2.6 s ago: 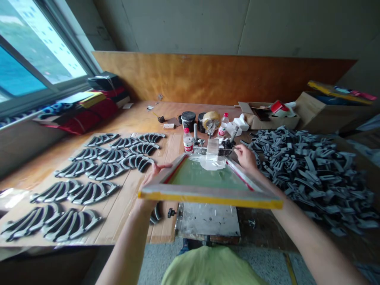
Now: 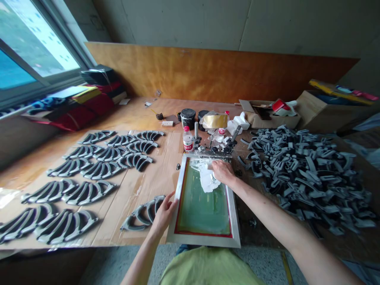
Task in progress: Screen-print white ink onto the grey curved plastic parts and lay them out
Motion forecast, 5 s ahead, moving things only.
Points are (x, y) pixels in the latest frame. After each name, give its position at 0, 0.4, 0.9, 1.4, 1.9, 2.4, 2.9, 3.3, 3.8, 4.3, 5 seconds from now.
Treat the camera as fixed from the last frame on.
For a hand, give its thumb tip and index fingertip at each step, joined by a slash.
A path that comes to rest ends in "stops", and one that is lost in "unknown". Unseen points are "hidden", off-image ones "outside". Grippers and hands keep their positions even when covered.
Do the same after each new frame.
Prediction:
aluminium screen-printing frame with green mesh: (204, 200) (204, 200) (204, 200) (211, 178) (224, 147) stops
small ink-covered squeegee: (211, 167) (214, 185) (213, 186) hidden hidden hidden hidden hidden hidden hidden hidden
grey curved plastic part: (129, 225) (129, 225) (129, 225) (129, 225) (129, 225) (129, 225) (129, 225) (130, 223) (129, 222) (132, 187) (122, 179)
grey curved plastic part: hidden hidden hidden hidden (198, 201) (170, 213) (143, 224) (122, 232) (122, 232) (126, 189) (115, 182)
grey curved plastic part: (140, 217) (140, 217) (140, 217) (140, 217) (140, 217) (140, 217) (140, 217) (140, 211) (139, 214) (140, 187) (129, 175)
grey curved plastic part: (150, 211) (150, 211) (150, 211) (150, 211) (150, 211) (150, 211) (150, 211) (151, 206) (150, 211) (147, 188) (136, 175)
grey curved plastic part: (157, 203) (157, 203) (157, 203) (157, 203) (157, 203) (157, 203) (157, 203) (159, 203) (158, 208) (152, 189) (143, 177)
grey curved plastic part: hidden hidden hidden hidden hidden (255, 161) (253, 169) (245, 179) (237, 182) (237, 185) (218, 183)
left hand: (178, 199)/(176, 194) (177, 199)/(176, 196) (177, 199)/(176, 196) (158, 164)/(170, 165) (196, 197)/(201, 201) unknown
right hand: (215, 170)/(212, 169) (225, 185)/(218, 188) (217, 183)/(211, 183) (234, 153)/(234, 150) (206, 204)/(205, 201) (251, 169)/(252, 163) (251, 169)/(252, 166) (244, 180)/(245, 177) (237, 184)/(237, 180) (237, 188)/(237, 184) (220, 185)/(217, 183)

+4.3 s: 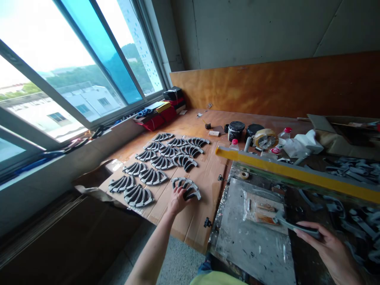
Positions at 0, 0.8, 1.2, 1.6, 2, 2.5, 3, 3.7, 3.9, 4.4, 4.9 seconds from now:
aluminium screen-printing frame with green mesh: (285, 172) (285, 172) (275, 169) (253, 224) (246, 228) (246, 228) (246, 228) (289, 171) (296, 175) stops
small ink-covered squeegee: hidden hidden hidden hidden (259, 183) (262, 212) (259, 211) hidden hidden hidden hidden
grey curved plastic part: (180, 184) (174, 175) stops
grey curved plastic part: (175, 184) (169, 175) stops
grey curved plastic part: (185, 185) (179, 173) (179, 175) stops
grey curved plastic part: (189, 188) (184, 174) (183, 176) stops
grey curved plastic part: (194, 192) (188, 177) (187, 179) stops
grey curved plastic part: (297, 227) (266, 212) (252, 204) hidden hidden hidden hidden (260, 208) (259, 204) (224, 208) (192, 211)
grey curved plastic part: hidden hidden hidden hidden hidden hidden hidden hidden hidden (369, 237) (299, 205)
left hand: (190, 200)/(187, 192) (190, 178)/(185, 172) (214, 153)/(216, 164) (216, 190)/(218, 193) (217, 209)/(214, 200) (218, 210)/(215, 203) (218, 209)/(215, 203) (220, 157)/(222, 161) (236, 187)/(236, 190) unknown
right hand: (297, 231)/(297, 226) (269, 216)/(265, 211) (251, 214)/(248, 199) (285, 207)/(277, 200) (262, 187)/(260, 184) (274, 214)/(267, 218) (267, 215)/(256, 207) (275, 212)/(275, 208) (264, 215)/(265, 214) (359, 236)/(351, 232) (299, 212)/(302, 211)

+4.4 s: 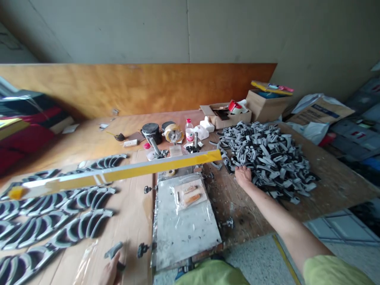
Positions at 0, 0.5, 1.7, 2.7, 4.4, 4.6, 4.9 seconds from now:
aluminium screen-printing frame with green mesh: (140, 171) (140, 171) (140, 171) (159, 234) (147, 167) stops
grey curved plastic part: (158, 217) (118, 256) stops
grey curved plastic part: (239, 169) (209, 173) hidden hidden hidden (104, 272) (104, 272)
grey curved plastic part: hidden hidden hidden hidden (227, 169) (187, 193) (182, 195)
right hand: (236, 171)/(234, 171) (210, 177)/(210, 176) (182, 173)/(178, 170) (183, 182)/(179, 179) (224, 172)/(222, 171) (190, 193)/(189, 193) (182, 195)/(175, 189)

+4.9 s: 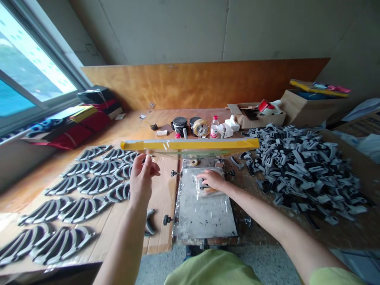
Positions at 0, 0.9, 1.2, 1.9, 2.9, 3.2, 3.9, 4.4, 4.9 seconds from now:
aluminium screen-printing frame with green mesh: (191, 146) (191, 146) (191, 146) (195, 202) (188, 148) (188, 148) (188, 148) (193, 155) (199, 204)
small ink-covered squeegee: hidden (202, 164) (205, 185) (201, 168) hidden hidden hidden hidden (203, 161)
grey curved plastic part: (203, 184) hidden hidden hidden (182, 203) (167, 211) (133, 232) stops
grey curved plastic part: hidden hidden hidden hidden hidden (264, 181) (229, 178) (206, 184) hidden
left hand: (151, 157)/(153, 157) (172, 206)/(171, 200) (172, 207)/(172, 202) (169, 206)/(169, 199) (180, 203)/(185, 212) unknown
right hand: (203, 184)/(197, 178) (205, 167)/(202, 165) (214, 183)/(210, 187) (204, 173)/(195, 163) (204, 202)/(201, 198) (266, 183)/(262, 180) (233, 183)/(228, 178) (213, 187)/(208, 183) (206, 163)/(202, 155)

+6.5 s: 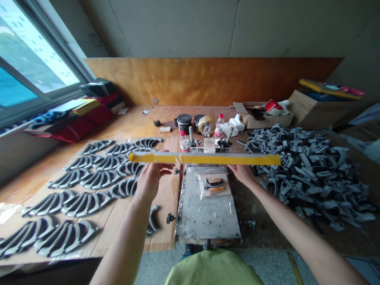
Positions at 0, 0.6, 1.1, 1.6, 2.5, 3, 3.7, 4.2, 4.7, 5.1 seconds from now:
aluminium screen-printing frame with green mesh: (205, 159) (210, 147) (210, 147) (210, 147) (204, 204) (206, 195) (203, 204) stops
small ink-covered squeegee: hidden hidden hidden hidden hidden hidden hidden (209, 167) (208, 179) (207, 166)
grey curved plastic part: (213, 184) (178, 206) (156, 219) (134, 231) (124, 238) stops
grey curved plastic part: hidden hidden (266, 184) (236, 176) hidden hidden hidden hidden hidden hidden
left hand: (160, 157)/(167, 159) (175, 206)/(181, 209) unknown

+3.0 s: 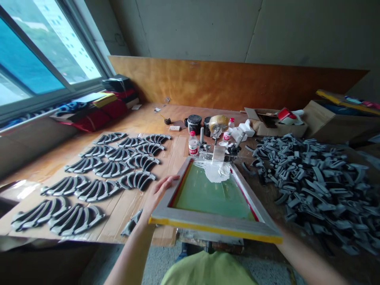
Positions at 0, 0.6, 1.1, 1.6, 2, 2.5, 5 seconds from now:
aluminium screen-printing frame with green mesh: (214, 196) (209, 205) (207, 205) (207, 205) (207, 205) (217, 167) (235, 155)
small ink-covered squeegee: hidden hidden (216, 169) (214, 180) (215, 168) hidden hidden
grey curved plastic part: (157, 211) (157, 211) (157, 211) (157, 211) (157, 211) (157, 211) (141, 202)
grey curved plastic part: (149, 215) (149, 215) (149, 215) (149, 215) (149, 215) hidden (133, 201)
grey curved plastic part: (141, 220) (141, 220) (141, 220) (141, 220) (141, 220) hidden (125, 201)
grey curved plastic part: (128, 229) (128, 229) (128, 229) (128, 229) (128, 229) hidden (118, 203)
grey curved plastic part: hidden hidden hidden hidden hidden (218, 186) (110, 207)
left hand: (172, 177)/(177, 179) (177, 189)/(180, 189) (181, 200)/(179, 194) (181, 201)/(180, 196) (181, 200)/(179, 194) (170, 154)/(178, 154) (135, 211)/(128, 206)

